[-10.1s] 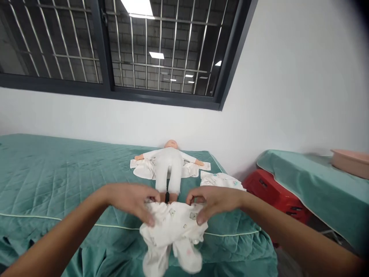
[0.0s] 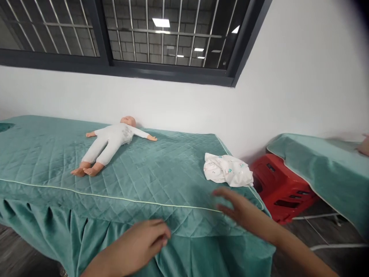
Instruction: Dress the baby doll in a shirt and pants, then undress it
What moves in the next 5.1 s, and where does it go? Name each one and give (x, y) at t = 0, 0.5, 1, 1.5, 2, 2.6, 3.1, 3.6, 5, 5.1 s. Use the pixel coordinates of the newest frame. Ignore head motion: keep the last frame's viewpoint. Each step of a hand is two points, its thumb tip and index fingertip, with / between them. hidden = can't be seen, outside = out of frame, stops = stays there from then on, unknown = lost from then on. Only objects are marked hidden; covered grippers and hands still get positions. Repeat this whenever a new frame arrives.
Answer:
white baby shirt with teal print: (228, 169) (216, 165) (169, 153) (167, 164) (171, 155) (169, 171) (179, 174) (179, 174) stops
white baby pants with teal print: hidden hidden hidden hidden hidden (164, 144) (193, 137) (220, 163) (229, 170) (229, 170)
left hand: (163, 240)/(166, 247) (172, 163)/(174, 163) (150, 160)/(163, 160) (162, 160)/(164, 156) (150, 157)/(154, 151) (151, 160)/(158, 156) (151, 160)/(157, 157) (151, 162)/(156, 157) stops
right hand: (220, 205)/(215, 200) (218, 151)/(222, 147) (157, 178)/(150, 174) (171, 160)/(170, 150) (196, 149)/(200, 149) (170, 155)/(173, 147) (205, 141)/(206, 136) (228, 176)/(224, 167) unknown

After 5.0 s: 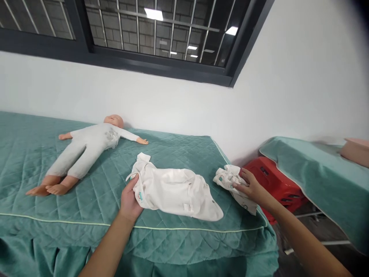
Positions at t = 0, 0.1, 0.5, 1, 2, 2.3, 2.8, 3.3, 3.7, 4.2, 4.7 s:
white baby shirt with teal print: (175, 192) (176, 192) (172, 196) (177, 195) (172, 192) (175, 185) (181, 162) (177, 181) (171, 181) (166, 190) (164, 189)
left hand: (141, 175)/(146, 167) (141, 176)/(146, 168) (129, 197)/(128, 195) (149, 173)/(153, 170) (163, 156)/(162, 157) (167, 141)/(166, 139) (151, 132)/(153, 122) (150, 140)/(155, 135) (116, 151)/(117, 150) (146, 160)/(146, 160) (156, 168)/(154, 163)

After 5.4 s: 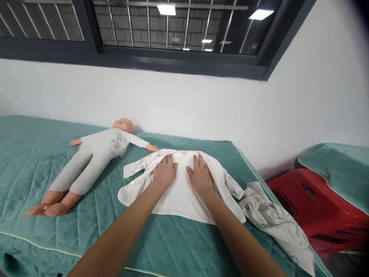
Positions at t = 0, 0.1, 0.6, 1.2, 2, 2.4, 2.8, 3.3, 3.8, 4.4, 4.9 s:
white baby shirt with teal print: (182, 187) (182, 186) (182, 187) (182, 187) (179, 186) (176, 186) (176, 186) (174, 188) (177, 188) (180, 189) (179, 190)
left hand: (176, 163)/(171, 155) (175, 163)/(170, 155) (175, 164)/(170, 157) (175, 166)/(168, 160) (175, 189)/(170, 176) (154, 211)/(160, 196) (132, 173)/(131, 163) (123, 156)/(132, 153) (125, 161)/(133, 156) (140, 198)/(145, 188) (135, 198)/(140, 191)
right hand: (190, 167)/(195, 156) (190, 166)/(195, 155) (188, 166)/(194, 159) (186, 167)/(193, 160) (184, 188)/(189, 175) (181, 217)/(182, 195) (163, 163)/(170, 156) (166, 157)/(167, 153) (171, 161)/(171, 154) stops

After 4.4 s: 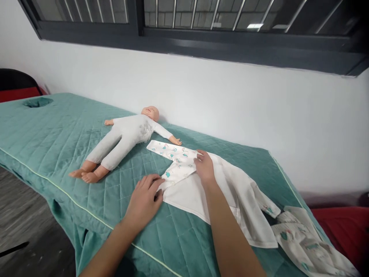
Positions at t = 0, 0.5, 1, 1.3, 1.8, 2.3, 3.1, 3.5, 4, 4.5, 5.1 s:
left hand: (159, 188)/(165, 180) (155, 187)/(160, 181) (171, 170)/(173, 164) (174, 161)/(176, 154) (176, 169)/(179, 162) (183, 194)/(187, 183) (190, 198)/(193, 198) (149, 177)/(146, 169) (172, 184)/(175, 183) (174, 181)/(178, 178) (184, 157)/(184, 151)
right hand: (196, 158)/(197, 150) (195, 158)/(195, 150) (198, 154)/(201, 151) (198, 159)/(202, 151) (200, 160)/(203, 153) (199, 163)/(203, 161) (204, 160)/(204, 158) (192, 155)/(192, 146) (190, 163)/(186, 156) (187, 162)/(189, 150) (189, 161)/(193, 152)

